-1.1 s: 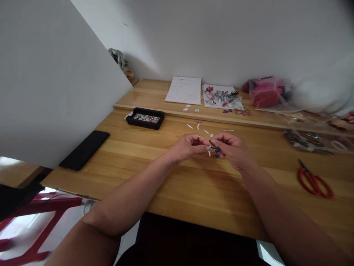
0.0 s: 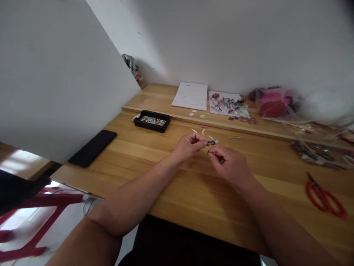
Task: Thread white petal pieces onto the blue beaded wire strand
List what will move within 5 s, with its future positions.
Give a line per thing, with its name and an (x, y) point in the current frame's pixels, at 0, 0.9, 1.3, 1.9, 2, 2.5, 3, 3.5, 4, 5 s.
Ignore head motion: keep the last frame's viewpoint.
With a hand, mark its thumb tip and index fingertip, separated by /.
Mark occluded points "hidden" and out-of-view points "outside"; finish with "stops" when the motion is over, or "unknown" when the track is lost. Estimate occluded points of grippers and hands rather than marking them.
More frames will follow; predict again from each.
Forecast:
blue beaded wire strand with white petals: (211, 143) (215, 154) (219, 154) (216, 148) (215, 148) (214, 148) (214, 147) (215, 147) (213, 146) (217, 149)
left hand: (210, 142)/(205, 143) (214, 153)/(210, 152) (217, 153)/(212, 152) (214, 146)/(208, 146) (214, 146)/(207, 146) (213, 146)/(206, 146) (214, 145)/(208, 146) (213, 145)/(210, 145) (213, 144)/(211, 144) (208, 144)/(205, 146)
right hand: (212, 154)/(210, 157) (217, 149)/(214, 151) (215, 148)/(218, 150) (210, 153)/(211, 153) (212, 151)/(213, 148) (216, 150)/(217, 138) (209, 150)/(210, 145) (211, 146)/(212, 148) (213, 144)/(213, 145) (213, 147)/(218, 152)

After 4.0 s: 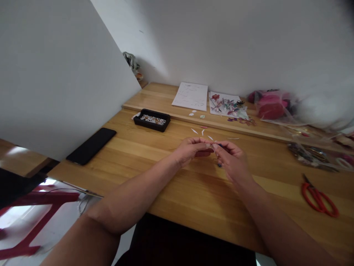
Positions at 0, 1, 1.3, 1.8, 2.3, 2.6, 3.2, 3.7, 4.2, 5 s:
blue beaded wire strand with white petals: (213, 146) (216, 149) (217, 149) (218, 150) (215, 152) (215, 152) (215, 153) (217, 151) (219, 151) (215, 152)
left hand: (213, 144)/(211, 144) (208, 144)/(205, 146) (205, 145)/(204, 147) (199, 137)/(198, 140) (206, 149)/(205, 151) (205, 150)/(203, 152) (207, 152)/(206, 154) (205, 152)/(205, 154) (206, 151)/(204, 153) (211, 152)/(209, 154)
right hand: (213, 144)/(213, 145) (213, 147)/(217, 152) (213, 147)/(220, 153) (216, 149)/(220, 152) (211, 151)/(216, 155) (213, 151)/(216, 154) (211, 151)/(215, 155) (214, 151)/(217, 153) (215, 150)/(220, 153) (212, 152)/(216, 155)

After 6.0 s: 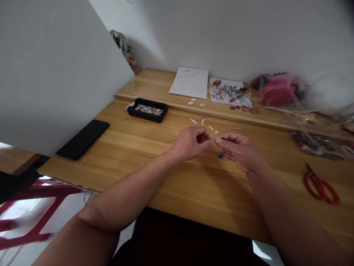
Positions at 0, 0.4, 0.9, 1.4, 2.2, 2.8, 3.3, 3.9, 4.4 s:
right hand: (214, 141)/(218, 142) (214, 141)/(219, 142) (216, 139)/(222, 141) (217, 136)/(223, 139) (218, 138)/(221, 139) (218, 137)/(223, 139) (218, 137)/(221, 138) (218, 136)/(227, 142) (217, 135)/(223, 139)

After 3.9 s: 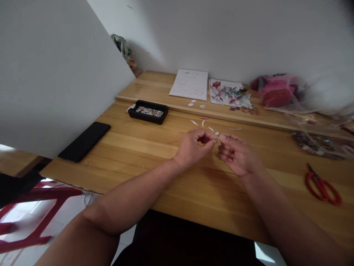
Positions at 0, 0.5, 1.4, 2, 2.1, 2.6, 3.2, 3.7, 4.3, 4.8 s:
blue beaded wire strand with white petals: (218, 139) (218, 139) (227, 142) (230, 144) (230, 143) (228, 144) (215, 139) (214, 141) (213, 140) (215, 143)
left hand: (215, 140)/(214, 142) (216, 140)/(215, 141) (215, 144)/(223, 143) (215, 146)/(226, 143) (215, 146)/(226, 143) (216, 142)/(224, 142) (214, 138)/(213, 139) (214, 139)/(210, 141) stops
right hand: (218, 137)/(227, 143) (218, 137)/(223, 140) (226, 147)/(228, 142) (231, 149)/(232, 142) (231, 149)/(232, 143) (231, 149)/(228, 145) (214, 139)/(217, 143) stops

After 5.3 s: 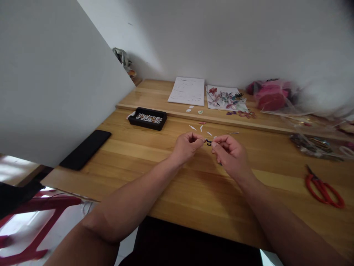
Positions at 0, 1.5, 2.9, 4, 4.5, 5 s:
blue beaded wire strand with white petals: (209, 143) (210, 141) (213, 143) (209, 143) (217, 155) (208, 140)
left hand: (206, 139)/(202, 141) (207, 137)/(205, 140) (210, 140)/(207, 142) (207, 139)/(204, 141) (217, 151)/(212, 152) (206, 137)/(202, 139)
right hand: (211, 143)/(212, 143) (212, 146)/(207, 142) (210, 147)/(208, 148) (214, 144)/(216, 148) (217, 139)/(219, 143) (207, 149)/(212, 153)

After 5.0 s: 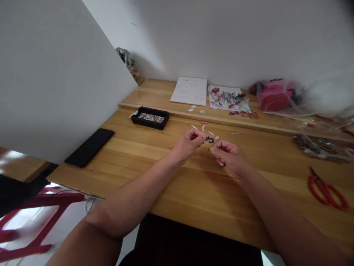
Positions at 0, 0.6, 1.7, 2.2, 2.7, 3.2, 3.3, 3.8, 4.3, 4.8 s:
blue beaded wire strand with white petals: (210, 140) (217, 153) (211, 144) (218, 153) (211, 138) (216, 149) (217, 151) (218, 147) (210, 140) (218, 152)
left hand: (208, 136)/(204, 139) (216, 148)/(211, 150) (210, 140)/(206, 142) (218, 148)/(212, 150) (208, 135)/(204, 138) (215, 145)/(210, 146) (216, 146)/(211, 148) (215, 143)/(211, 145) (208, 137)/(204, 139) (217, 148)/(211, 149)
right hand: (209, 148)/(214, 152) (220, 141)/(221, 143) (218, 144)/(219, 145) (221, 140)/(221, 141) (208, 151)/(214, 154) (223, 140)/(223, 141) (224, 139)/(223, 141) (213, 143)/(217, 146) (209, 151)/(214, 154) (222, 141)/(222, 142)

